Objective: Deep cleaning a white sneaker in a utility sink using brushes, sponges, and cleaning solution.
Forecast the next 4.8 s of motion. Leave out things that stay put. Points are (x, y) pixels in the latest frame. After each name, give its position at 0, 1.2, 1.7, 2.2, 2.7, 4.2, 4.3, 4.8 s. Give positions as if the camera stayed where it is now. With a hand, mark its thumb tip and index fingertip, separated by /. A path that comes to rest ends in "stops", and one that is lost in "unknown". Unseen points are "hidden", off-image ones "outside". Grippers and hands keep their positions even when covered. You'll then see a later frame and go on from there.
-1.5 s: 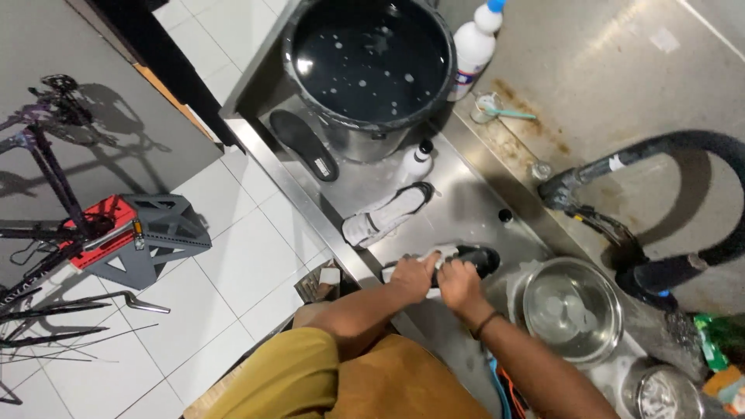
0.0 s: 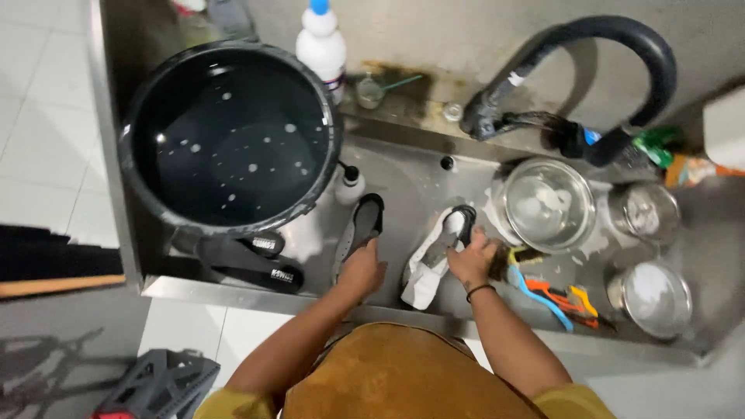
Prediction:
white sneaker with black lining: (360, 236) (396, 222) (402, 220) (404, 225) (405, 219) (401, 225) stops
white sneaker with black lining: (436, 256) (452, 251) (450, 248) (465, 239) stops
black shoe tree with blue label: (576, 137) (576, 137) (576, 137) (576, 137) (576, 137) (475, 217) (481, 216) (481, 254)
left hand: (382, 262)/(376, 242) (421, 235)/(410, 223) (416, 237)/(409, 227) (416, 233)/(406, 221) (425, 231)/(425, 226) (417, 240)/(416, 236) (426, 221)/(417, 221) (415, 239)/(409, 237)
right hand: (452, 249)/(476, 230) (450, 248)/(453, 234) (424, 253)/(425, 257) (448, 206)/(446, 212) (518, 161)/(516, 156) (479, 245)/(479, 241) (486, 247)/(483, 243) (516, 292)/(506, 276)

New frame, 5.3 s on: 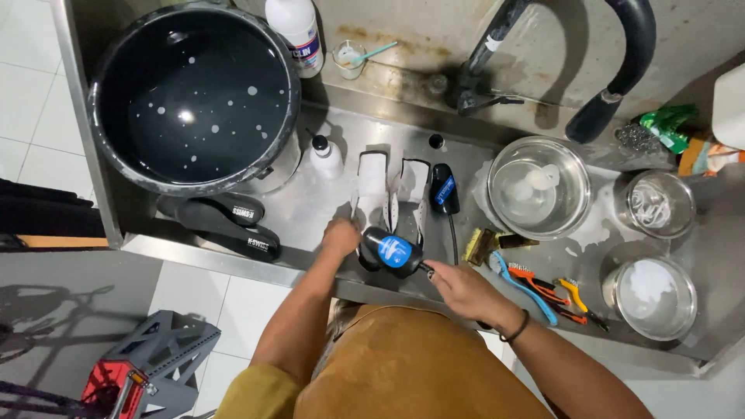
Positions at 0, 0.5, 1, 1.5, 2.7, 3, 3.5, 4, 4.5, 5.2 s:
white sneaker with black lining: (371, 207) (413, 149) (442, 115) (424, 148) (361, 216) (353, 217) (353, 217) (353, 217) (353, 217) (354, 204)
black shoe tree with blue label: (396, 253) (413, 173) (434, 187) (437, 236) (356, 237) (356, 237) (356, 237) (356, 237) (356, 237) hidden
black shoe tree with blue label: (445, 196) (445, 196) (445, 196) (445, 196) (443, 192) (454, 234) (413, 224) (416, 208) (407, 233) (419, 229)
left hand: (355, 222)/(349, 228) (383, 185)/(382, 184) (430, 188)/(413, 159) (434, 186)/(416, 139) (347, 207)/(354, 216) (330, 225)/(325, 213) (407, 275)/(405, 270) (408, 268)/(405, 270) (406, 274)/(402, 268) (372, 249)/(350, 228)
right hand: (435, 276)/(425, 264) (439, 218)/(437, 202) (439, 186)/(443, 161) (446, 215)/(452, 242) (455, 233)/(458, 225) (490, 259)/(482, 249) (418, 256)/(422, 237) (417, 201)/(421, 190) (408, 208)/(405, 202) (404, 260)/(419, 255)

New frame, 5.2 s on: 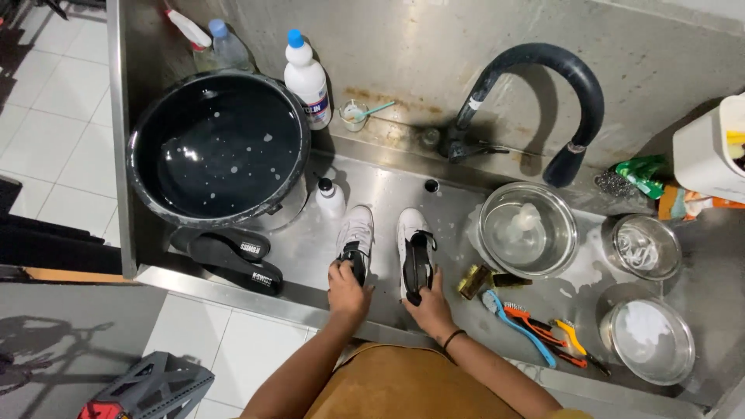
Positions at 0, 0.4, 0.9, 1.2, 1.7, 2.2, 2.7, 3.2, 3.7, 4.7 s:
white sneaker with black lining: (355, 242) (355, 240) (380, 204) (371, 186) (361, 193) (387, 217) (376, 224) (392, 247) (384, 232) (395, 228)
white sneaker with black lining: (416, 254) (462, 240) (516, 222) (521, 223) (501, 224) (377, 248) (272, 268) stops
white pump bottle with black top: (329, 198) (329, 198) (329, 198) (329, 198) (329, 198) (329, 198) (329, 198) (329, 198) (329, 198) (462, 256)
left hand: (371, 286)/(351, 265) (367, 282)/(359, 253) (355, 236)/(362, 219) (331, 225)/(346, 201) (319, 233)/(332, 200) (379, 259)/(370, 258) (357, 281)/(349, 242) (373, 249)/(382, 256) (377, 265)/(338, 242) (392, 272)/(366, 254)
right hand: (402, 297)/(416, 293) (510, 257)/(479, 262) (537, 282)/(534, 272) (540, 278)/(526, 266) (523, 275)/(510, 267) (451, 290)/(454, 284) (441, 297)/(440, 287) (474, 322)/(471, 314) (491, 232)/(484, 223) (467, 238)/(485, 210)

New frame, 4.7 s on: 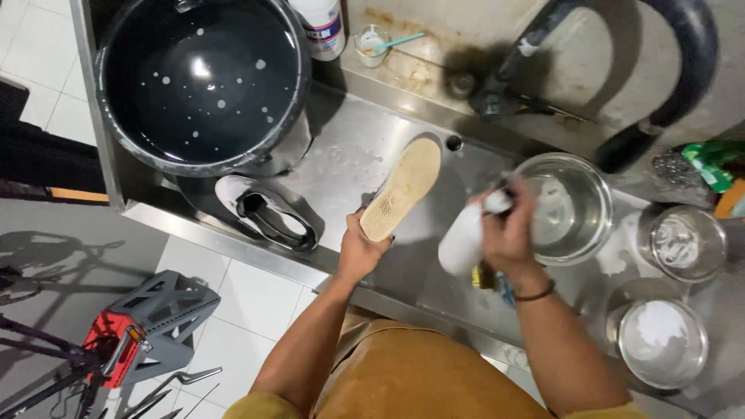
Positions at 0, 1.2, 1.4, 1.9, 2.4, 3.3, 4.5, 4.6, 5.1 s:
white sneaker with black lining: (400, 190) (411, 214) (412, 213) (404, 211) (395, 204) (379, 183) (390, 198) (391, 193) (389, 200)
white pump bottle with black top: (471, 233) (616, 291) (607, 287) stops
yellow-bristled scrub brush: (482, 276) (482, 276) (482, 276) (477, 260) (531, 203) (407, 158) (383, 206) (435, 180) (512, 180)
left hand: (391, 236)/(366, 213) (401, 257)/(374, 233) (399, 254)/(373, 230) (389, 248)/(364, 224) (384, 238)/(360, 210) (371, 207)/(357, 197) (375, 228)/(360, 201) (371, 229)/(356, 203) (369, 230)/(356, 205)
right hand: (481, 212)/(509, 183) (629, 295)/(671, 297) (616, 285)/(658, 287) (489, 287)/(465, 255) (513, 201)/(537, 187) (390, 181)/(398, 169) (389, 212)/(393, 203) (420, 191)/(426, 188) (487, 184)/(510, 180)

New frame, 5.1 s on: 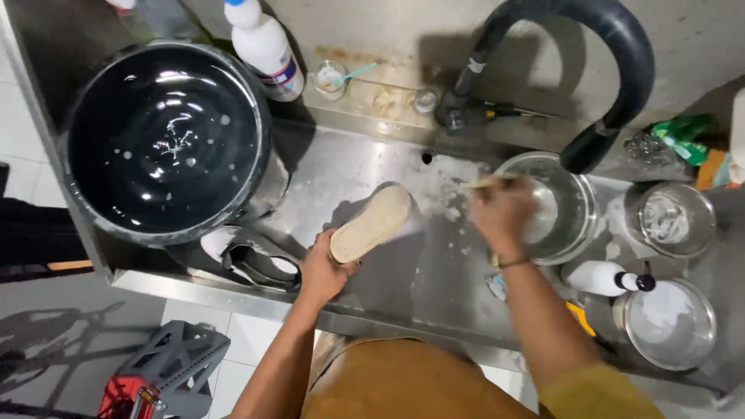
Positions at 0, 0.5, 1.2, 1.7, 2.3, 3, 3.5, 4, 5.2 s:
white sneaker with black lining: (371, 223) (366, 218) (378, 208) (375, 221) (374, 214) (374, 218) (372, 214) stops
yellow-bristled scrub brush: (489, 184) (376, 209) (525, 198) (422, 200) (418, 192) (420, 173) (366, 210) (420, 181) (382, 176)
left hand: (356, 257)/(340, 233) (365, 244)/(346, 207) (371, 239)/(348, 198) (368, 241)/(349, 204) (363, 241)/(341, 205) (371, 248)/(350, 217) (363, 248)/(343, 214) (357, 254)/(334, 227) (365, 244)/(338, 217)
right hand: (466, 191)/(488, 182) (374, 210)/(377, 197) (507, 193)/(525, 193) (402, 195)/(408, 194) (399, 195)/(405, 190) (400, 178)/(423, 168) (364, 221)/(367, 207) (402, 198)/(407, 191) (380, 188)/(385, 185)

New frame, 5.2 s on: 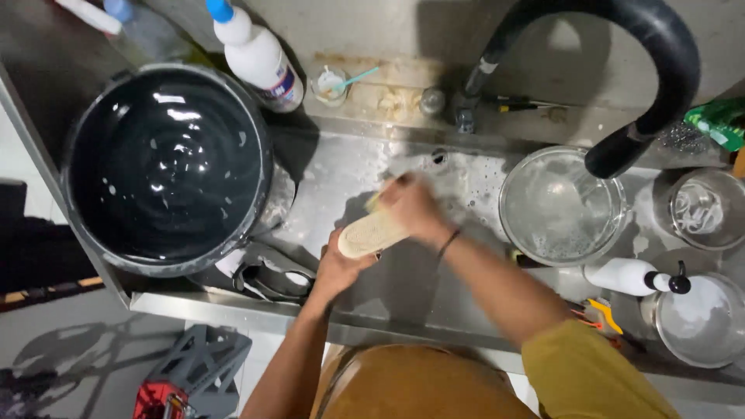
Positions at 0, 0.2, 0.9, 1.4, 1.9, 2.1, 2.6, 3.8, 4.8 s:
white sneaker with black lining: (377, 229) (382, 233) (373, 227) (370, 231) (356, 239) (361, 240) (362, 240) (380, 232) (367, 233)
yellow-bristled scrub brush: (389, 193) (440, 187) (387, 236) (430, 195) (384, 230) (419, 197) (530, 195) (474, 215) (402, 224)
left hand: (376, 265)/(347, 236) (376, 277)/(343, 249) (371, 268)/(364, 221) (357, 274)/(343, 232) (352, 273)/(334, 233) (348, 278)/(327, 236) (350, 272)/(327, 237) (403, 241)/(400, 230) (364, 257)/(355, 227)
right hand: (388, 204)/(393, 200) (422, 200)/(428, 197) (392, 236)/(396, 224) (410, 204)/(417, 199) (380, 235)/(381, 224) (405, 204)/(411, 202) (510, 192)/(527, 186) (452, 217)/(457, 212) (397, 217)/(399, 213)

